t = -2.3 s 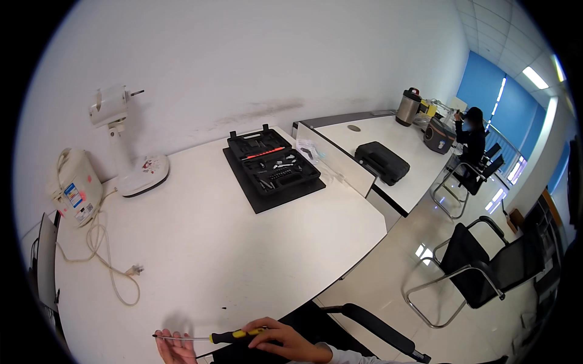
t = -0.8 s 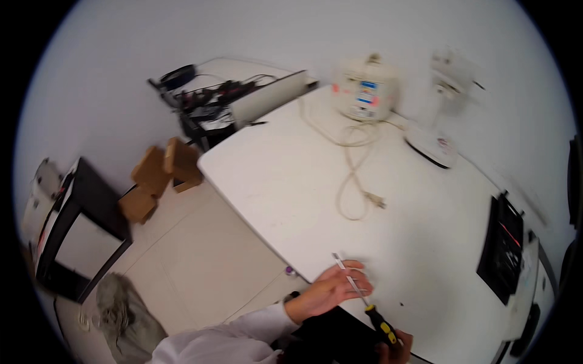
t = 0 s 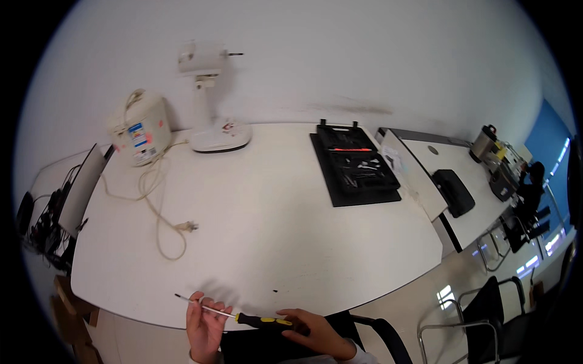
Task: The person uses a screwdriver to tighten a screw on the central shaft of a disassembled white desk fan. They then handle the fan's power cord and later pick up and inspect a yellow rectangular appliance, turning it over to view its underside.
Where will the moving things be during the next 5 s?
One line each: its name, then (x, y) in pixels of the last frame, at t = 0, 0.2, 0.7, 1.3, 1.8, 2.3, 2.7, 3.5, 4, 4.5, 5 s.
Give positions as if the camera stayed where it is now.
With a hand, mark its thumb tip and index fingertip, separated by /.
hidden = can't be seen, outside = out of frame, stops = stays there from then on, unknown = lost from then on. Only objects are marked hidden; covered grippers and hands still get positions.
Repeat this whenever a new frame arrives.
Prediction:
black and yellow screwdriver: (243, 318) (261, 317) (292, 300) (304, 280) (289, 239) hidden hidden (334, 257) (337, 256) (353, 251) (350, 251)
beige fan power cord with plug: (160, 214) (160, 214) (160, 214) (160, 214) (160, 214) (160, 214) (160, 214) (160, 214) (160, 214) (164, 218) (171, 221)
left hand: (193, 303)/(199, 294) (205, 311)/(219, 306) (193, 304)/(172, 286) (160, 294)/(144, 266) (160, 295)/(149, 266) (162, 297)/(156, 269) (165, 296)/(160, 268) (185, 237)/(171, 201) (158, 207)/(140, 188) (152, 199)/(149, 197) (168, 197)/(160, 183)
right hand: (286, 330)/(281, 311) (307, 332)/(292, 304) (306, 328)/(301, 313) (313, 313)/(304, 292) (308, 282)/(310, 273) (311, 279)/(314, 263) (319, 275)/(324, 259) (311, 280)/(319, 277) (312, 278)/(321, 275) (330, 265)/(339, 260) (329, 273)/(335, 266)

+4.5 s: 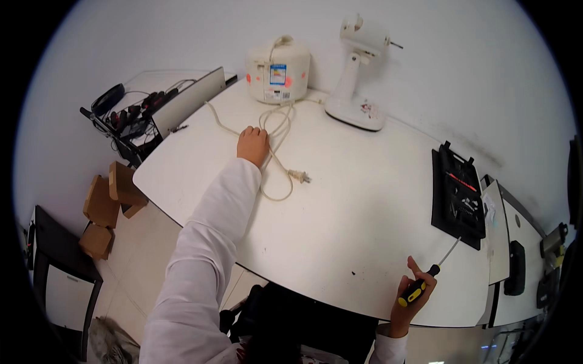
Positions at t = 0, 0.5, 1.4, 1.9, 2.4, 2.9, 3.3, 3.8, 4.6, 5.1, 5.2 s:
black and yellow screwdriver: (433, 271) (429, 270) (429, 272) (436, 276) (438, 275) (433, 303) (411, 339) (394, 350) (384, 352) (378, 353) (378, 353)
white bladeless desk fan: (351, 77) (351, 77) (351, 77) (351, 77) (351, 77) (351, 77) (347, 89) (354, 94) (354, 94) (358, 97) (359, 97)
beige fan power cord with plug: (278, 159) (287, 166) (284, 164) (340, 196) (331, 193) (329, 229) (298, 272) (258, 206) (303, 187) (300, 195) (302, 198)
left hand: (267, 138)/(264, 135) (286, 143)/(284, 127) (296, 181)/(302, 173) (350, 272)/(359, 262) (323, 193)/(331, 188) (339, 221)/(338, 215) (310, 234)/(305, 228) (264, 170)/(260, 157) (306, 183)/(301, 176) (301, 189)/(296, 183) (301, 191)/(299, 186)
right hand: (408, 275)/(418, 274) (399, 282)/(410, 278) (404, 280)/(414, 277) (413, 281)/(420, 280) (417, 277)/(425, 276) (409, 301)/(418, 298) (387, 336)/(394, 337) (379, 345)/(389, 344) (369, 348)/(379, 346) (361, 348)/(372, 349) (361, 348)/(372, 350)

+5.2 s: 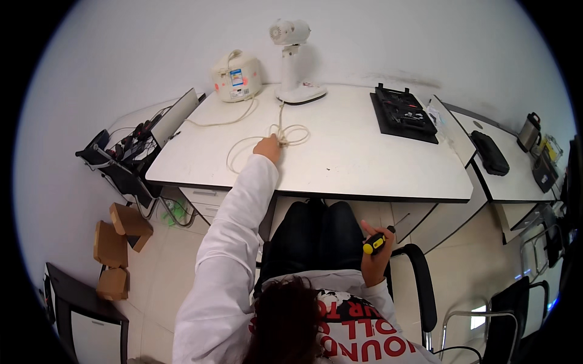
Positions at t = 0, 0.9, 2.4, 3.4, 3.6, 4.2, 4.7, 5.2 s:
black and yellow screwdriver: (384, 236) (392, 214) (330, 102) (335, 111) (340, 117) (374, 140) (346, 150) (324, 159)
white bladeless desk fan: (291, 67) (291, 82) (293, 95) (313, 106) (316, 106) (305, 114) (300, 106) (315, 103)
beige fan power cord with plug: (275, 138) (301, 166) (273, 254) (262, 143) (276, 139) (272, 142) (264, 131) (283, 124)
left hand: (276, 144)/(273, 142) (304, 171)/(308, 166) (265, 256)/(278, 256) (306, 138)/(284, 117) (326, 138)/(299, 118) (308, 137)/(308, 115) (304, 121)/(285, 109) (319, 111)/(312, 107)
right hand: (368, 238)/(376, 232) (369, 223)/(374, 219) (296, 114)/(319, 98) (303, 123)/(324, 107) (310, 132)/(325, 114) (351, 154)/(362, 140) (333, 178)/(335, 156) (325, 185)/(314, 172)

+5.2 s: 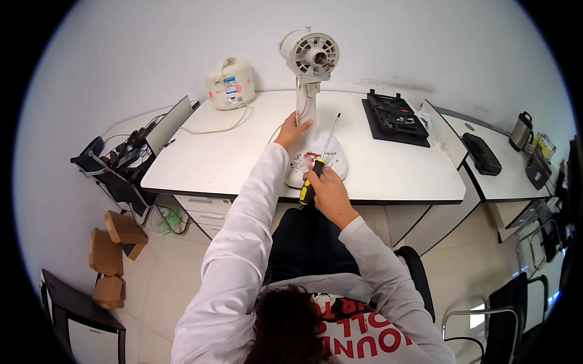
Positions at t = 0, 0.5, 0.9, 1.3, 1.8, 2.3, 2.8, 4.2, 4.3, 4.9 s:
black and yellow screwdriver: (318, 166) (303, 162) (315, 163) (327, 161) (236, 179) (235, 174) (254, 266) (395, 37) (395, 41) (391, 51)
white bladeless desk fan: (308, 111) (299, 109) (311, 109) (311, 109) (311, 109) (311, 109) (311, 109) (323, 85) (321, 86) (329, 84)
beige fan power cord with plug: (278, 132) (246, 124) (256, 139) stops
left hand: (311, 119)/(304, 115) (265, 127)/(262, 128) (259, 150)/(242, 134) (244, 134)/(230, 109) (260, 126)/(258, 98) (248, 135)/(259, 108) (262, 96)/(236, 92) (336, 51)/(337, 45) (335, 51)/(336, 45) (328, 61)/(328, 53)
right hand: (319, 191)/(308, 179) (315, 184)/(308, 171) (312, 186)/(306, 172) (297, 186)/(310, 168) (231, 214)/(225, 199) (235, 206)/(228, 196) (260, 297)/(250, 286) (383, 48)/(409, 37) (385, 50)/(410, 38) (378, 60)/(404, 49)

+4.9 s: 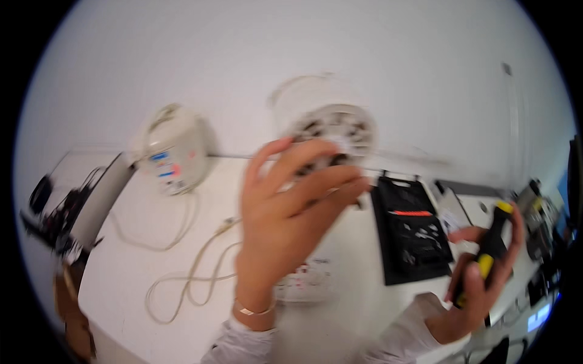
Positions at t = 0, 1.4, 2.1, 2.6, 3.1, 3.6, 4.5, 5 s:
black and yellow screwdriver: (500, 218) (454, 195) (462, 194) (458, 192) (462, 192) (474, 191) (520, 274) (518, 277)
white bladeless desk fan: (319, 196) (296, 202) (294, 202) (293, 203) (297, 202) (298, 203) (303, 206) (291, 200)
left hand: (335, 194)/(343, 180) (267, 189)/(304, 165) (255, 183)/(285, 161) (257, 184)/(282, 164) (279, 173)/(274, 164) (283, 173)/(276, 165) (292, 178)/(292, 161) (286, 150)/(223, 126)
right hand: (476, 259)/(513, 207) (427, 250)/(472, 183) (437, 247)/(477, 184) (433, 244)/(473, 182) (439, 242)/(478, 181) (450, 239)/(486, 183) (531, 276)/(534, 270) (529, 278)/(530, 269)

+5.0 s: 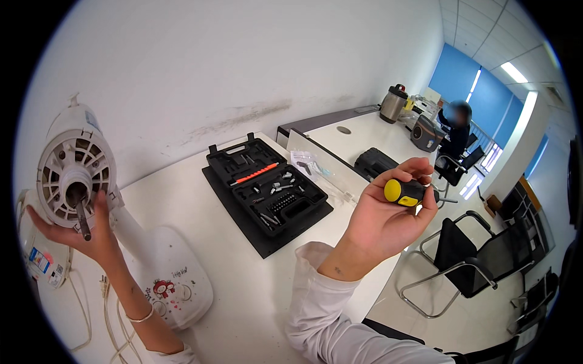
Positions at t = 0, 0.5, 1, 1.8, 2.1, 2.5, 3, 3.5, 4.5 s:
black and yellow screwdriver: (417, 193) (416, 195) (425, 199) (416, 173) (412, 178) (396, 216) (375, 222) (374, 129) (240, 327)
white bladeless desk fan: (123, 227) (126, 226) (122, 217) (110, 206) (102, 198) (95, 186) (91, 183) stops
left hand: (88, 185)/(42, 193) (117, 201)/(91, 184) (129, 212)/(116, 201) (118, 179)/(104, 171) (115, 174)/(103, 165) (99, 175)/(92, 170) (90, 172)/(80, 166) (97, 186)/(77, 182) (232, 335)/(242, 323)
right hand: (434, 188)/(430, 179) (435, 189)/(431, 182) (436, 196)/(433, 192) (430, 167)/(426, 164) (428, 169)/(425, 174) (439, 182)/(430, 180) (426, 183)/(426, 172) (371, 155)/(345, 123) (252, 334)/(249, 321)

